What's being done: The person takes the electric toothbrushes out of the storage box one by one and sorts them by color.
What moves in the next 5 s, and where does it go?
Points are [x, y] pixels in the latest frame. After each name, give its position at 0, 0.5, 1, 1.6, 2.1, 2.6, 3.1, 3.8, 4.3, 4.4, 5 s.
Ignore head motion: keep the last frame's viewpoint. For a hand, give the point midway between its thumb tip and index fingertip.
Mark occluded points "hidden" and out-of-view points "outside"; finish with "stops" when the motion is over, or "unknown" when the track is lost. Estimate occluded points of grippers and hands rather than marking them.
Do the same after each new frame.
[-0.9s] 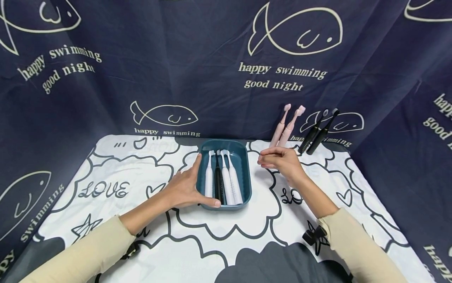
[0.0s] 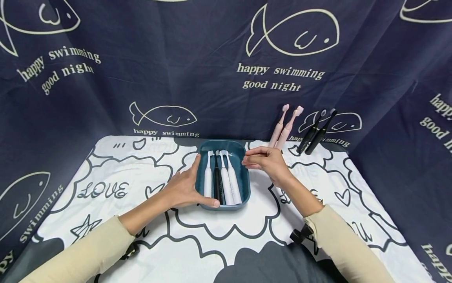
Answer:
right hand: [251, 156] [246, 157] [242, 158] [235, 160] [229, 163] [221, 170] [220, 175] [219, 178] [220, 183] stops

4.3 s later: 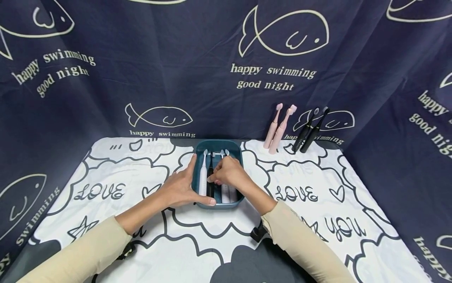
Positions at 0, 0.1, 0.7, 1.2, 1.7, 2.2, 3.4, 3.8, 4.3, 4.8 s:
black electric toothbrush: [210, 178] [210, 177] [209, 176] [209, 176] [210, 173] [210, 171] [213, 165] [215, 164] [220, 161] [226, 158]
right hand: [215, 182] [215, 182] [214, 182] [213, 181] [213, 180] [213, 175] [217, 167] [219, 165] [224, 162] [232, 160]

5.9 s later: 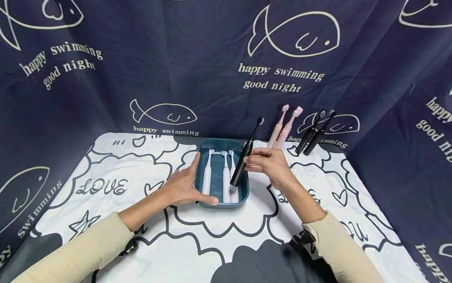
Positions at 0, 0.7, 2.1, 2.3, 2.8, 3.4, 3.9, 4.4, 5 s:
black electric toothbrush: [246, 153] [260, 148] [290, 147] [296, 146] [305, 145] [312, 144] [316, 143] stops
right hand: [250, 157] [265, 153] [293, 152] [299, 151] [307, 151] [315, 149] [319, 147] stops

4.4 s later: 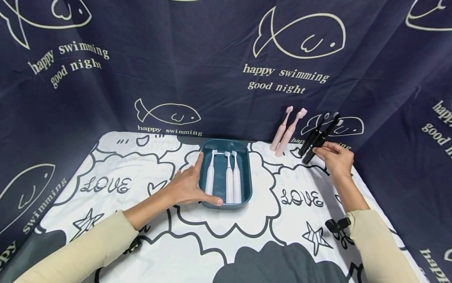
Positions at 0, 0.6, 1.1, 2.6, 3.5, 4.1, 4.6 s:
right hand: [323, 146] [323, 146] [322, 147] [316, 163] [308, 165] [302, 164] [291, 165]

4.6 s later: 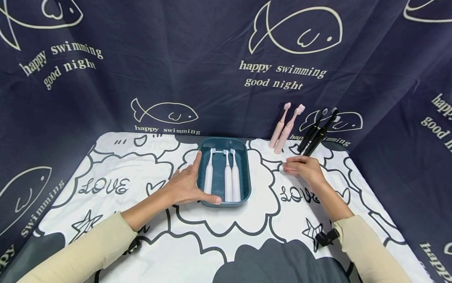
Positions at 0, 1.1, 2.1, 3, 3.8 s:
right hand: [290, 162] [271, 163] [258, 161] [248, 160] [240, 163]

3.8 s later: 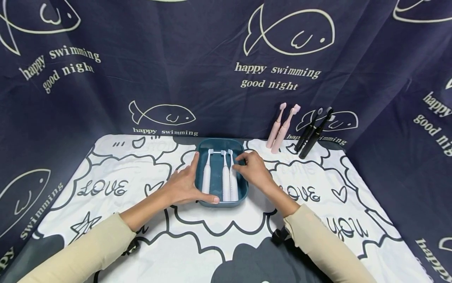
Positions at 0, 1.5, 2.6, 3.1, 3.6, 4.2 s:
white electric toothbrush: [233, 175] [234, 171] [238, 163] [239, 161] [241, 156] [242, 153]
right hand: [238, 163] [240, 168] [242, 156] [244, 155] [246, 150] [247, 150]

